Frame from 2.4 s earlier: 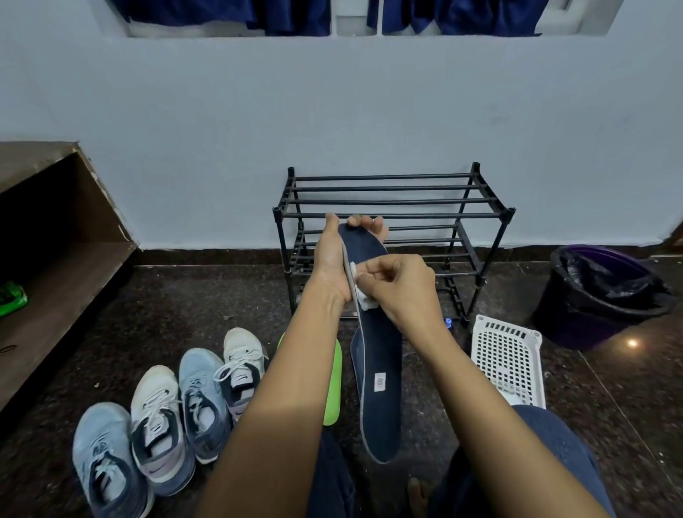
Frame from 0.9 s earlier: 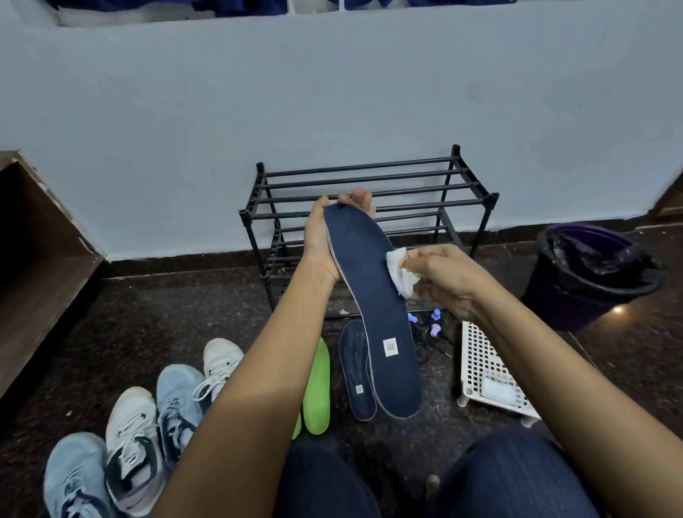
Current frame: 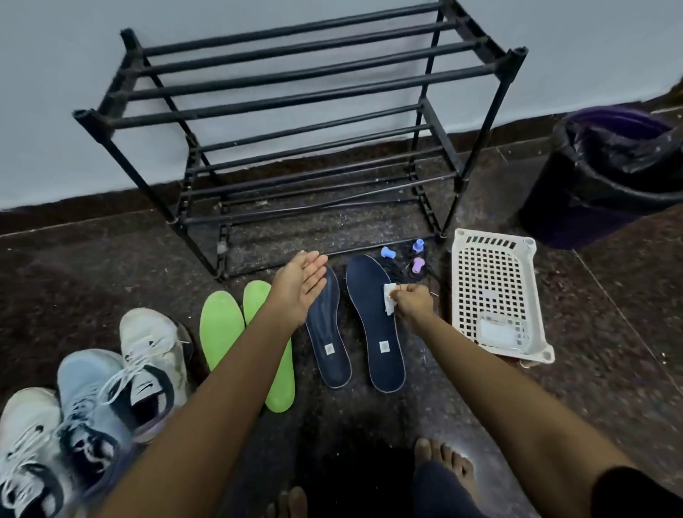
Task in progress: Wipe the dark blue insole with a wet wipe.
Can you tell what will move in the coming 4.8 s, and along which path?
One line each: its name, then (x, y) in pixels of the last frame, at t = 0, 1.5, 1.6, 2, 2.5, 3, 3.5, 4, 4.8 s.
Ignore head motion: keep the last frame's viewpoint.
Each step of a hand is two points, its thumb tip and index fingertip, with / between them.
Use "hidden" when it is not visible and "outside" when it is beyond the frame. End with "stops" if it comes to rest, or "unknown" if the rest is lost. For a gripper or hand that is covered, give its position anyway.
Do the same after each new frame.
dark blue insole: (376, 318) (379, 335) stops
dark blue insole with pale streaks: (326, 329) (326, 329) (326, 329) (326, 329) (326, 329) (326, 329) (326, 329) (326, 327) (300, 225)
folded white wet wipe: (497, 333) (497, 333) (497, 333) (497, 333) (497, 333) (512, 329) (405, 324) (338, 353) (335, 260)
left hand: (308, 257)/(323, 256) (480, 245)/(491, 249) (479, 246)/(490, 249) (466, 265)/(476, 268) (440, 297)/(447, 303) (425, 310)/(434, 315) (357, 290)/(364, 292) (316, 286)/(322, 286) (244, 183)/(337, 199)

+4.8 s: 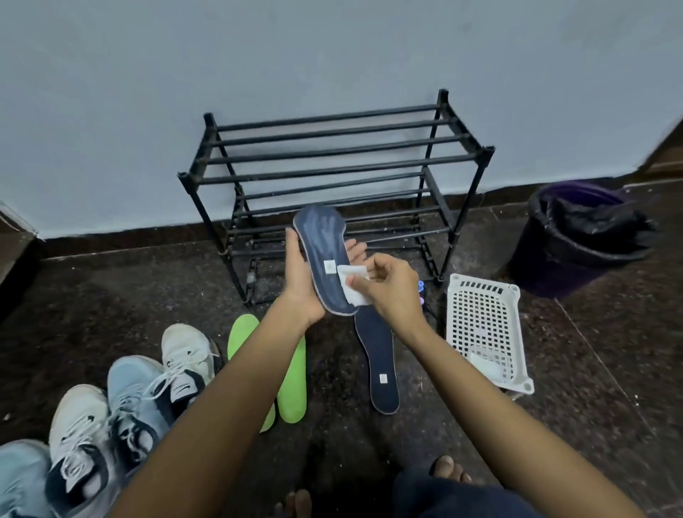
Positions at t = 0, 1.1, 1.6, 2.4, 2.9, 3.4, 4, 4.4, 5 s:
dark blue insole with pale streaks: (327, 260) (290, 176) (290, 162) (278, 171) (281, 166) (286, 166) (287, 171) (279, 182) (280, 170)
folded white wet wipe: (353, 284) (314, 276) (303, 321) (300, 256) (318, 271) (325, 269) (320, 255) (311, 300) (289, 287)
left hand: (295, 228)/(357, 242) (264, 154)/(365, 182) (242, 151)/(356, 178) (247, 169)/(335, 204) (252, 168)/(339, 201) (256, 167)/(340, 204) (265, 172)/(344, 206) (235, 164)/(327, 187) (241, 156)/(324, 180)
right hand: (347, 281)/(356, 280) (321, 290)/(319, 269) (306, 304)/(293, 291) (301, 255)/(298, 244) (320, 267)/(317, 252) (321, 253)/(320, 242) (315, 242)/(320, 235) (304, 284)/(299, 272) (289, 274)/(284, 263)

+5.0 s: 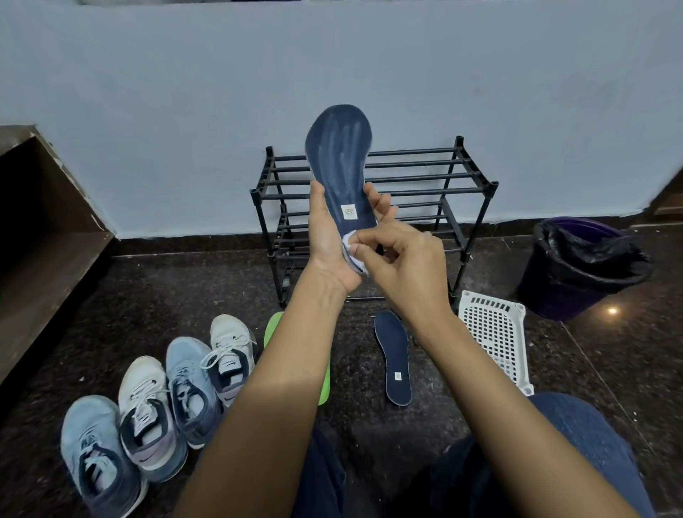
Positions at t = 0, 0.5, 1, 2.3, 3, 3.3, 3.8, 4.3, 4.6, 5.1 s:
dark blue insole with pale streaks: (343, 186) (332, 194) (328, 188) (329, 186) (336, 190) (336, 195) (337, 200) (333, 201) (338, 200) (338, 194)
folded white wet wipe: (352, 250) (352, 266) (349, 255) (364, 230) (370, 247) (366, 255) (354, 257) (349, 264) (347, 236) (344, 235)
left hand: (326, 175)/(376, 190) (314, 175)/(360, 184) (314, 182)/(358, 194) (317, 181)/(363, 193) (322, 175)/(368, 184) (310, 164)/(362, 173) (313, 173)/(363, 182) (309, 172)/(359, 182) (316, 183)/(375, 197) (316, 180)/(376, 189)
right hand: (351, 244)/(349, 237) (347, 255)/(342, 249) (346, 242)/(344, 240) (370, 216)/(375, 219) (364, 232)/(369, 247) (363, 242)/(366, 247) (349, 242)/(347, 234) (339, 248)/(338, 243) (340, 223)/(342, 216) (340, 220)/(340, 215)

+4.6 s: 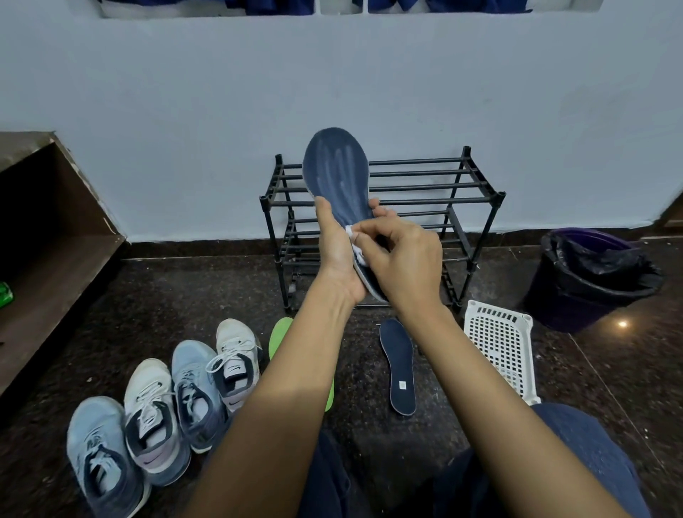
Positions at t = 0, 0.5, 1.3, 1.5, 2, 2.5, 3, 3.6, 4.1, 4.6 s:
dark blue insole with pale streaks: (347, 208) (347, 203) (344, 210) (335, 210) (348, 203) (340, 200) (336, 194) (331, 191) (335, 201) (336, 206)
folded white wet wipe: (355, 244) (352, 243) (351, 250) (352, 262) (364, 248) (362, 238) (360, 247) (361, 248) (357, 261) (357, 254)
left hand: (326, 192)/(383, 206) (326, 188)/(385, 199) (322, 190)/(379, 200) (310, 183)/(356, 189) (329, 177)/(379, 200) (352, 195)/(376, 214) (348, 194)/(372, 207) (350, 193)/(367, 212) (338, 185)/(358, 206) (339, 191)/(359, 215)
right hand: (348, 232)/(350, 224) (348, 229)/(348, 223) (348, 240)/(346, 233) (346, 249)/(345, 249) (365, 231)/(366, 230) (363, 230)/(366, 226) (359, 234)/(360, 234) (358, 235)/(360, 237) (354, 253)/(346, 249) (353, 239)/(352, 239)

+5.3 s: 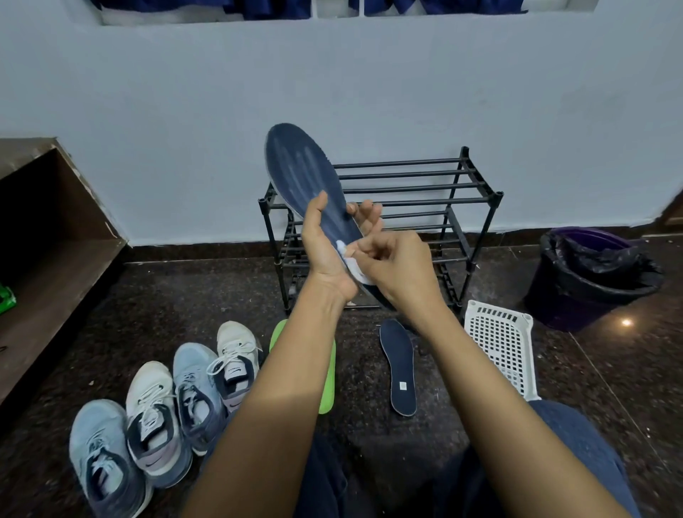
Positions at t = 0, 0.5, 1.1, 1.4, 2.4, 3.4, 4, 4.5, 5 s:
dark blue insole with pale streaks: (334, 210) (329, 201) (336, 204) (332, 195) (332, 212) (336, 216) (342, 206) (339, 206) (338, 224)
folded white wet wipe: (352, 263) (356, 244) (353, 255) (359, 236) (358, 247) (350, 268) (361, 236) (352, 251) (351, 265)
left hand: (330, 193)/(356, 213) (348, 202)/(366, 221) (340, 193)/(366, 210) (350, 195)/(375, 216) (334, 190)/(360, 204) (331, 185)/(364, 197) (347, 190)/(376, 207) (338, 185)/(369, 199) (328, 193)/(363, 201)
right hand: (348, 250)/(345, 250) (360, 227)/(360, 227) (351, 243)/(348, 242) (364, 223)/(365, 222) (355, 227)/(358, 229) (345, 254)/(341, 255) (366, 218)/(372, 217) (351, 242)/(346, 238) (344, 253)/(339, 251)

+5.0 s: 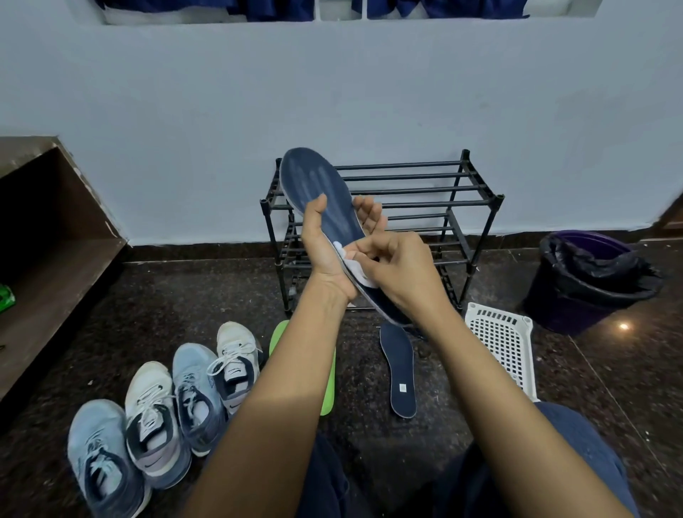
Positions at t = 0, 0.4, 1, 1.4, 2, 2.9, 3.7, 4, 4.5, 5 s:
dark blue insole with pale streaks: (341, 225) (346, 214) (352, 230) (352, 223) (347, 222) (353, 213) (352, 214) (347, 227) (356, 220) (342, 236)
folded white wet wipe: (354, 266) (356, 245) (358, 269) (355, 250) (346, 245) (349, 237) (346, 253) (345, 259) (348, 256) (348, 284)
left hand: (332, 194)/(367, 203) (347, 200)/(383, 207) (345, 206)/(385, 209) (348, 210)/(386, 218) (340, 214)/(390, 217) (348, 209)/(384, 219) (347, 205)/(382, 219) (340, 202)/(381, 216) (350, 207)/(388, 221) (329, 199)/(364, 207)
right hand: (348, 254)/(343, 253) (357, 233)/(355, 233) (355, 256)/(349, 254) (357, 241)/(353, 238) (350, 236)/(348, 234) (354, 235)/(347, 233) (348, 234)/(341, 234) (346, 248)/(340, 247) (350, 245)/(343, 242) (346, 267)/(342, 272)

